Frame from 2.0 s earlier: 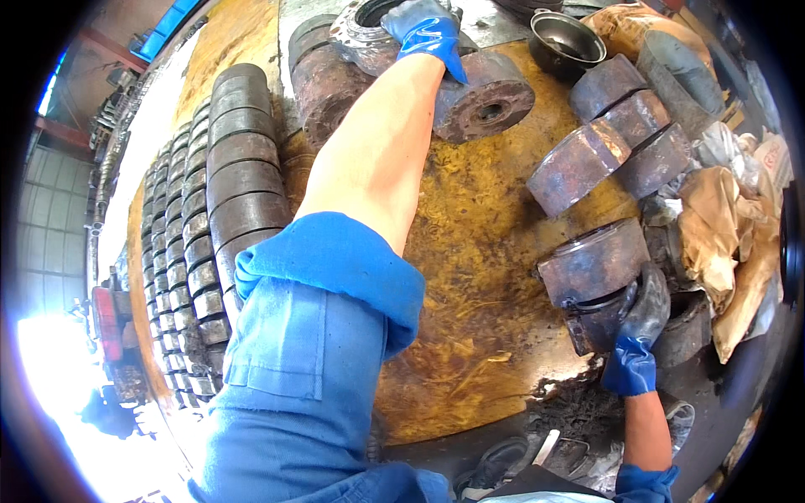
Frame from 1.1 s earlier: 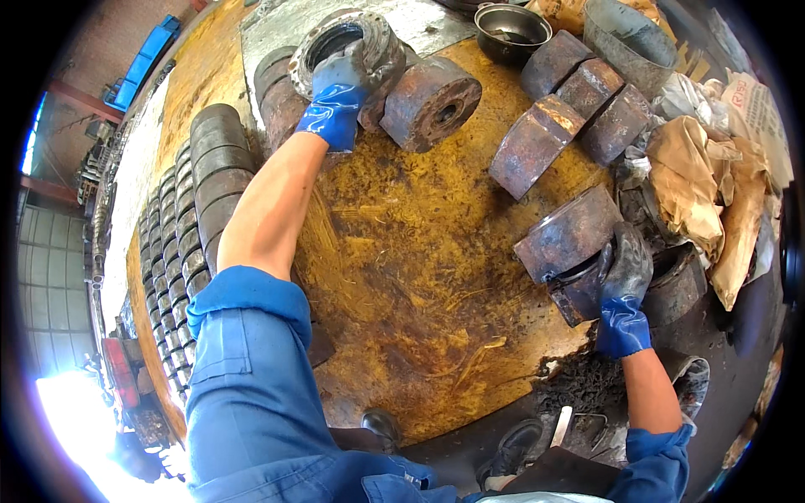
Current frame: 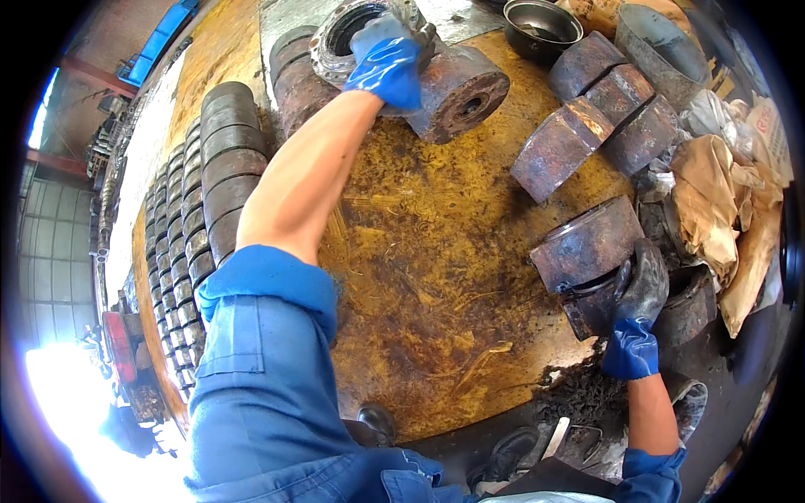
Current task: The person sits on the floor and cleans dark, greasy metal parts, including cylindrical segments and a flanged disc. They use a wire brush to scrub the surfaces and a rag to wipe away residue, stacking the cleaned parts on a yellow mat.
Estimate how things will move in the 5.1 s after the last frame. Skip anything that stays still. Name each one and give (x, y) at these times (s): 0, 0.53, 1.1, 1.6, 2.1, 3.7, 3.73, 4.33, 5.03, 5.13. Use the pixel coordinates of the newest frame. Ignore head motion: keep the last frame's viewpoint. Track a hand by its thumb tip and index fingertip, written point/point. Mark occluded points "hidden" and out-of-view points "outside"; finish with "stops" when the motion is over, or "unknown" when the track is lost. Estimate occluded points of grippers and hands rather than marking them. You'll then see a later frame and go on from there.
greasy flanged metal ring housing: (362, 44) (373, 42) (370, 43) (377, 28) (385, 17) (529, 38) (532, 34) (537, 63) stops
left hand: (416, 47)/(393, 35) (407, 44)/(377, 17) (437, 34)/(411, 15) (444, 30)/(424, 20) (462, 25)/(444, 18) (544, 36)/(544, 24) (543, 34)/(543, 23) (511, 12)/(498, 10) (313, 122)/(279, 98) (321, 113)/(291, 83)
right hand: (631, 261)/(643, 243) (633, 262)/(644, 243) (634, 265)/(645, 247) (628, 269)/(640, 250) (625, 269)/(640, 248) (624, 262)/(638, 242) (623, 263)/(637, 242) (621, 253)/(634, 240) (634, 245)/(641, 230) (637, 246)/(644, 232)

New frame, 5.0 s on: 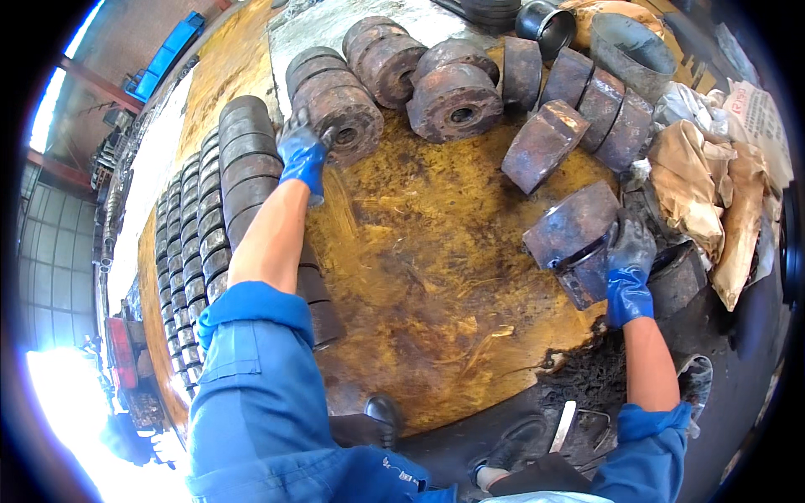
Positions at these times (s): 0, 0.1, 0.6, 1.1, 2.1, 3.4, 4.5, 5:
rusty round flanged housing with bolt holes: (345, 122) (345, 122) (353, 125) (346, 126) (362, 144) (418, 242) (492, 225) (490, 222)
left hand: (329, 130)/(299, 108) (336, 122)/(309, 96) (345, 116)/(331, 85) (345, 117)/(328, 88) (357, 124)/(343, 116) (394, 266)/(387, 259) (463, 261)/(473, 254) (450, 240)/(453, 242)
right hand: (617, 223)/(622, 210) (620, 225)/(625, 212) (627, 225)/(633, 213) (627, 227)/(634, 215) (623, 225)/(633, 221) (617, 220)/(625, 208) (636, 214)/(641, 205) (631, 209)/(637, 208)

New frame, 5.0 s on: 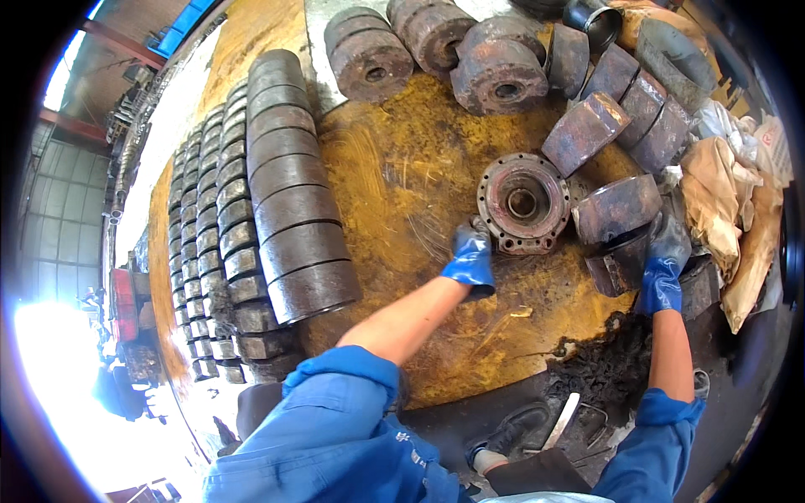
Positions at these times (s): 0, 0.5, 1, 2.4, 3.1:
left hand: (481, 213)/(482, 216) (258, 203)/(249, 189) (250, 426)/(232, 412) (280, 422)/(271, 417) (259, 398)/(247, 393)
right hand: (661, 212)/(666, 213) (662, 218)/(668, 217) (584, 469)/(587, 469) (532, 490)/(531, 491) (636, 446)/(641, 441)

